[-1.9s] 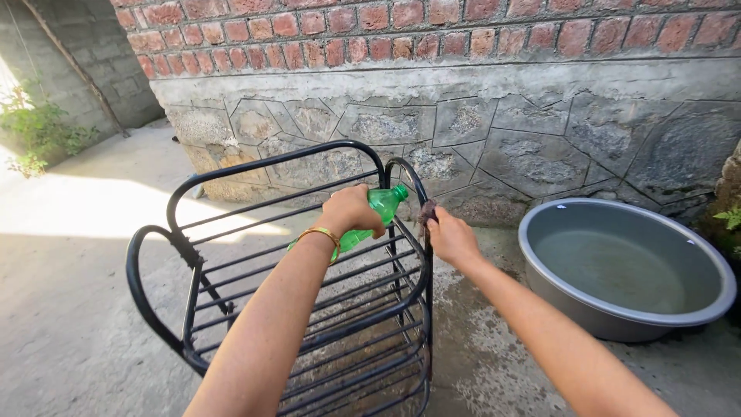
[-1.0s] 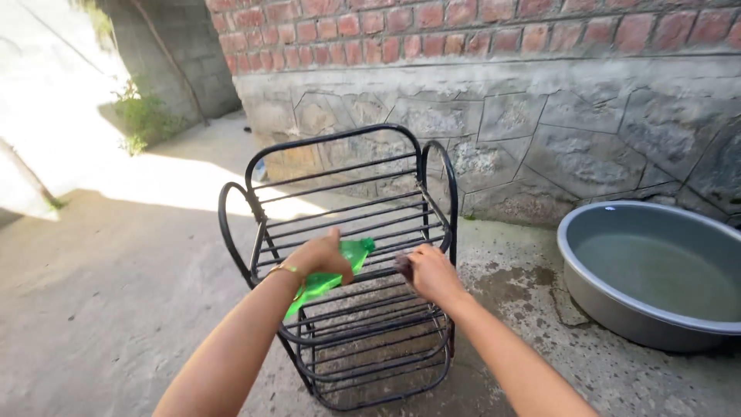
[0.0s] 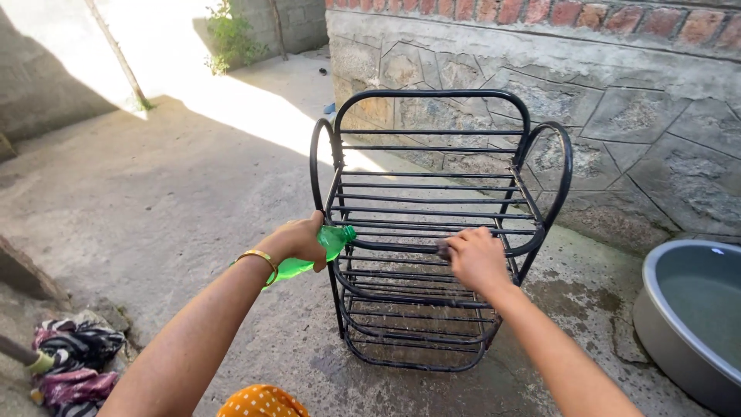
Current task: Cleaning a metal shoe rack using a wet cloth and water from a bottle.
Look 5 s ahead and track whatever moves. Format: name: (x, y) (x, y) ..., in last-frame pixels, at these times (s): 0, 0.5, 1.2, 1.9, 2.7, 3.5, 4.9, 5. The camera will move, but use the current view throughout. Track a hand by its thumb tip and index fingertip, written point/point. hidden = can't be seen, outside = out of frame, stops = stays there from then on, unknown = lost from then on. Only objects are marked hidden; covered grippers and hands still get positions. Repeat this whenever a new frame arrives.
green plastic bottle: (308, 254) (294, 251) (355, 241) (449, 229) (371, 224) (305, 210) (441, 207) (431, 203)
small brownish-purple cloth: (446, 248) (347, 229) (408, 237) (509, 236) (411, 229) (347, 195) (502, 206) (496, 205)
left hand: (318, 269)/(317, 229) (311, 260)/(301, 221) (372, 255)/(367, 212) (469, 247)/(462, 204) (389, 237)/(377, 195) (335, 200)/(313, 180) (462, 221)/(456, 193) (452, 216)/(446, 191)
right hand: (450, 250)/(449, 242) (349, 220)/(347, 212) (413, 242)/(407, 234) (522, 240)/(509, 233) (418, 231)/(409, 224) (346, 194)/(342, 189) (512, 209)/(504, 208) (505, 211)/(496, 208)

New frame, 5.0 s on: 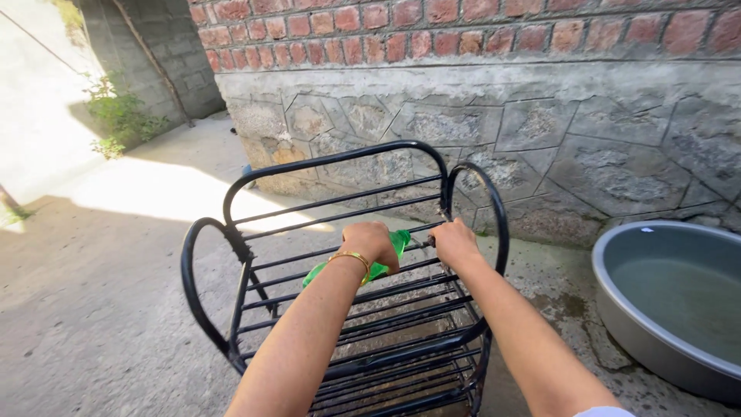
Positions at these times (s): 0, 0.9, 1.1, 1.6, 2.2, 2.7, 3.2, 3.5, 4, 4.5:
green plastic bottle: (362, 262) (243, 277) (264, 267) (412, 233) (418, 261) outside (394, 394) (419, 372) (347, 383) outside
small brownish-purple cloth: (432, 240) hidden hidden hidden hidden (514, 323) (459, 375) (484, 344) (420, 364) (300, 377)
left hand: (389, 273)/(375, 243) (263, 268)/(247, 246) (283, 268)/(268, 246) (428, 241)/(402, 202) (457, 254)/(416, 209) outside/(438, 380) (434, 408)/(423, 352) (445, 373)/(446, 336) (373, 378)/(378, 344) (266, 400)/(255, 372)
right hand: (442, 244)/(432, 242) (272, 265)/(273, 256) (288, 266)/(294, 247) (421, 243)/(433, 223) (451, 237)/(455, 227) (529, 321)/(530, 307) (466, 382)/(455, 374) (499, 347)/(483, 333) (429, 378)/(420, 354) (301, 375)/(297, 363)

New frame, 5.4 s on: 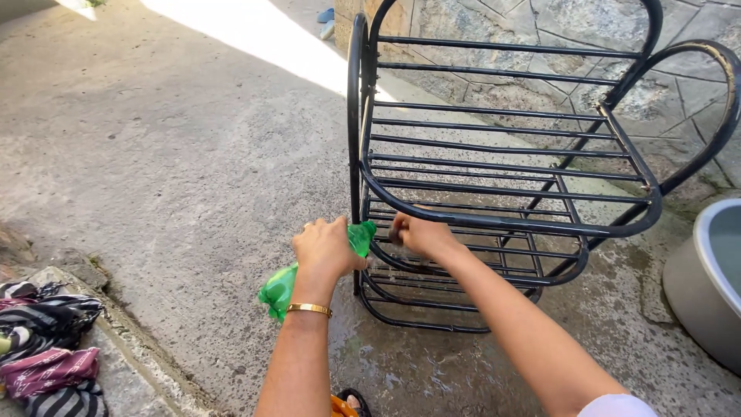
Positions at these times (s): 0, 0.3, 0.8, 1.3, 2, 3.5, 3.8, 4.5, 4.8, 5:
green plastic bottle: (316, 266) (330, 268) (431, 271) (588, 283) outside outside outside stops
small brownish-purple cloth: (396, 232) (385, 247) (527, 255) (669, 296) outside (661, 397) stops
left hand: (368, 268)/(340, 233) (377, 268)/(356, 226) (472, 286)/(462, 241) (596, 314)/(584, 255) outside outside outside stops
right hand: (401, 233)/(396, 229) (379, 247)/(387, 240) (528, 261)/(522, 247) (682, 295)/(681, 283) outside (669, 406)/(665, 399) stops

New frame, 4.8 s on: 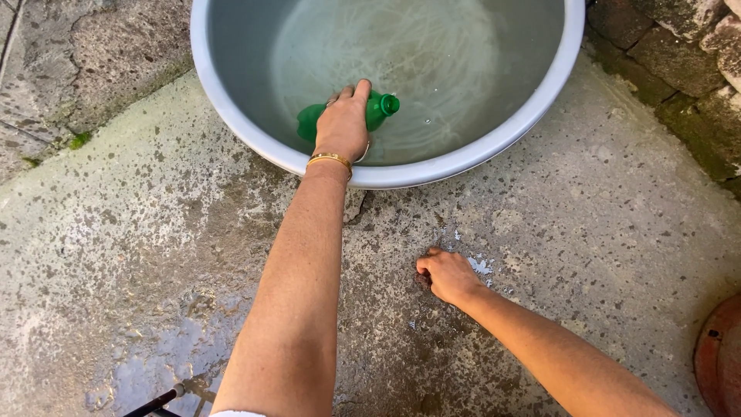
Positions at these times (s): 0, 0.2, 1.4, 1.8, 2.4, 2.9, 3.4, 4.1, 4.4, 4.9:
green plastic bottle: (345, 116) (344, 114) (351, 115) (353, 114) (350, 115) (350, 110) (350, 46) outside hidden outside
small brownish-purple cloth: (423, 280) (423, 279) (426, 277) (426, 276) (425, 277) (427, 275) (417, 270) (310, 329) outside outside
left hand: (353, 130)/(367, 91) (351, 130)/(366, 86) (359, 137)/(370, 89) (358, 129)/(370, 88) (356, 130)/(370, 88) (356, 124)/(370, 88) (374, 72)/(336, 14) outside unknown
right hand: (431, 275)/(426, 273) (431, 275)/(427, 272) (435, 274)/(429, 271) (436, 273)/(429, 271) (435, 271)/(430, 270) (437, 271)/(429, 268) (430, 266)/(420, 263) (312, 327)/(310, 316) outside outside

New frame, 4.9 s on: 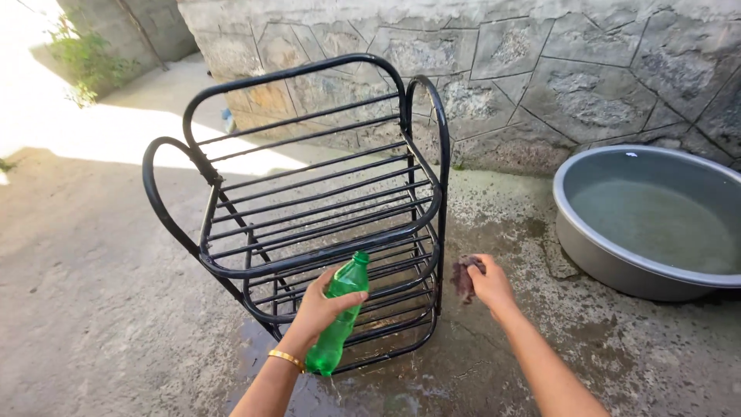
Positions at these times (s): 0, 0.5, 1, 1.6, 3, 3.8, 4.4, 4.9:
green plastic bottle: (338, 314) (299, 278) (268, 251) (298, 240) (290, 250) (313, 254) (289, 313) (272, 307)
small brownish-purple cloth: (465, 277) (404, 274) (332, 216) (353, 225) (326, 222) (359, 259) (343, 279) (261, 264)
left hand: (365, 299)/(355, 273) (326, 256)/(310, 245) (296, 246)/(274, 224) (325, 233)/(316, 208) (293, 218)/(267, 229) (317, 224)/(301, 230) (283, 279)/(277, 287) (260, 266)/(267, 276)
right hand: (470, 267)/(472, 258) (406, 260)/(405, 249) (336, 214)/(332, 211) (352, 225)/(351, 226) (328, 220)/(324, 212) (362, 261)/(356, 250) (340, 269)/(337, 262) (263, 270)/(253, 263)

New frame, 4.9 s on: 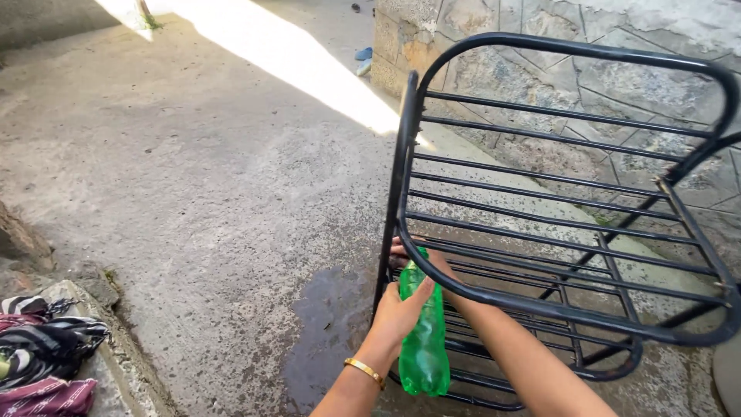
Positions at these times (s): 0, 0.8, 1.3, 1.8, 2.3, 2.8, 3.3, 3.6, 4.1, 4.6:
green plastic bottle: (423, 327) (443, 310) (455, 335) (469, 350) (388, 318) (464, 262) (511, 232) (502, 234) (540, 251) (563, 223)
small brownish-purple cloth: (397, 257) (419, 240) (523, 286) (584, 311) (605, 312) (704, 271) outside outside (664, 255) (605, 221)
black metal shoe rack: (544, 232) (544, 232) (544, 232) (544, 232) (508, 244) (600, 214) (650, 218) (654, 215) (668, 209) (668, 209)
left hand: (430, 278)/(421, 285) (465, 277)/(449, 275) (484, 310)/(480, 305) (492, 345)/(488, 335) (408, 319)/(394, 287) (478, 269)/(469, 239) (529, 240)/(521, 204) (518, 240)/(504, 208) (576, 252)/(559, 215) (591, 225)/(576, 200)
right hand: (396, 263)/(390, 252) (417, 239)/(416, 231) (531, 290)/(522, 279) (585, 313)/(584, 304) (605, 309)/(610, 309) (714, 273)/(720, 264) outside outside (672, 255)/(674, 244) (605, 224)/(600, 215)

